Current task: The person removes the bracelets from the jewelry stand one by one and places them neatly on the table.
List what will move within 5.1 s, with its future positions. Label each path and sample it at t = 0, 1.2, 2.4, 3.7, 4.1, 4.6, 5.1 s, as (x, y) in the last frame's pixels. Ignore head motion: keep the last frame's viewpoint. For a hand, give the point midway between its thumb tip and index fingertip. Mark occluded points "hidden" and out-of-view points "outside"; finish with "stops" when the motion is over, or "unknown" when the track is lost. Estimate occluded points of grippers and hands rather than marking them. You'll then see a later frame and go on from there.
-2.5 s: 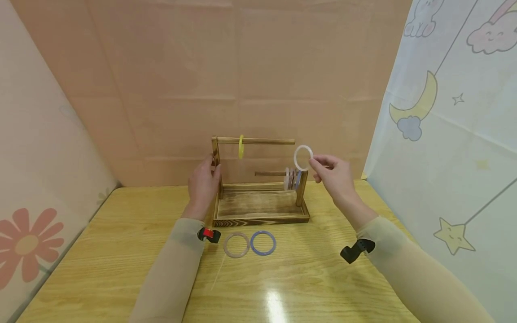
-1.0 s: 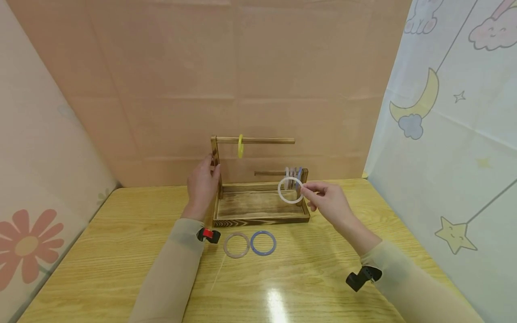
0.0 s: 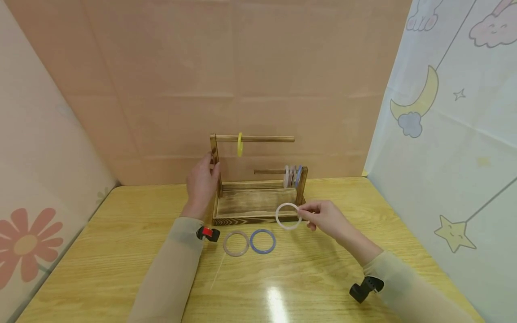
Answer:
white bracelet: (288, 216) (288, 235) (288, 239) stops
right hand: (302, 214) (300, 234) (300, 238) (296, 214) (289, 197) (276, 178) (263, 165)

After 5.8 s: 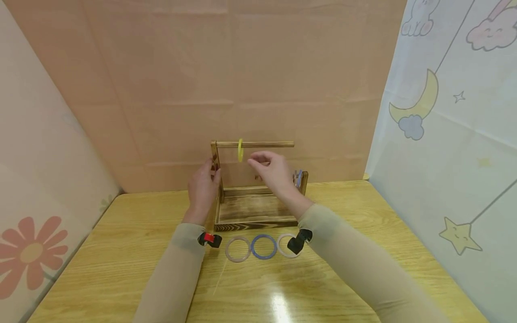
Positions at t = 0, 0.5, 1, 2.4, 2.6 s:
right hand: (251, 159) (246, 156) (247, 155) (240, 158) (239, 158)

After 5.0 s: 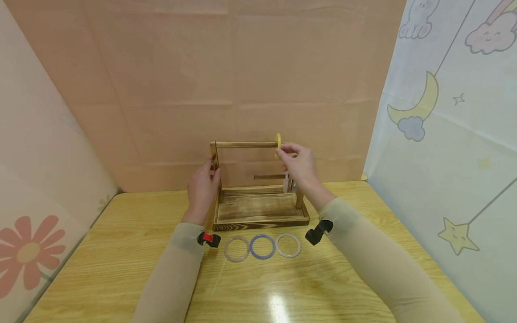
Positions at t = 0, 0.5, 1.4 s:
yellow bracelet: (279, 145) (291, 148) (307, 153)
right hand: (280, 149) (294, 153) (314, 157)

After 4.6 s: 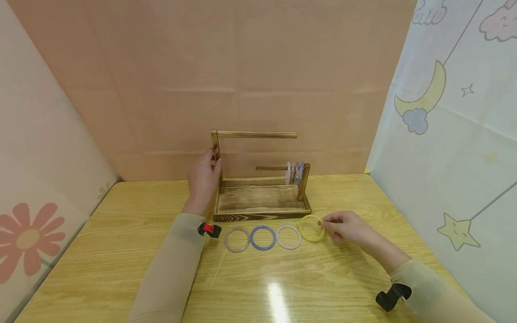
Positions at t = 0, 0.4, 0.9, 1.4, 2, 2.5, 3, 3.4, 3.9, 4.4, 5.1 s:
right hand: (326, 227) (326, 232) (326, 233) (326, 233) (327, 233) (328, 232) (327, 224) (322, 215) (314, 201) (301, 191) (293, 179)

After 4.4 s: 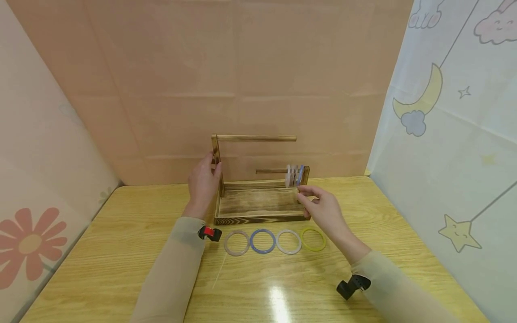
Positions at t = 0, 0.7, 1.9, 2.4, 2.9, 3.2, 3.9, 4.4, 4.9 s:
pale pink bracelet: (288, 177) (288, 177) (287, 177) (289, 176) (279, 177) (274, 178) (262, 178) (258, 178) (256, 180)
right hand: (302, 194) (293, 183) (284, 181) (283, 180) (277, 180) (273, 180) (267, 178) stops

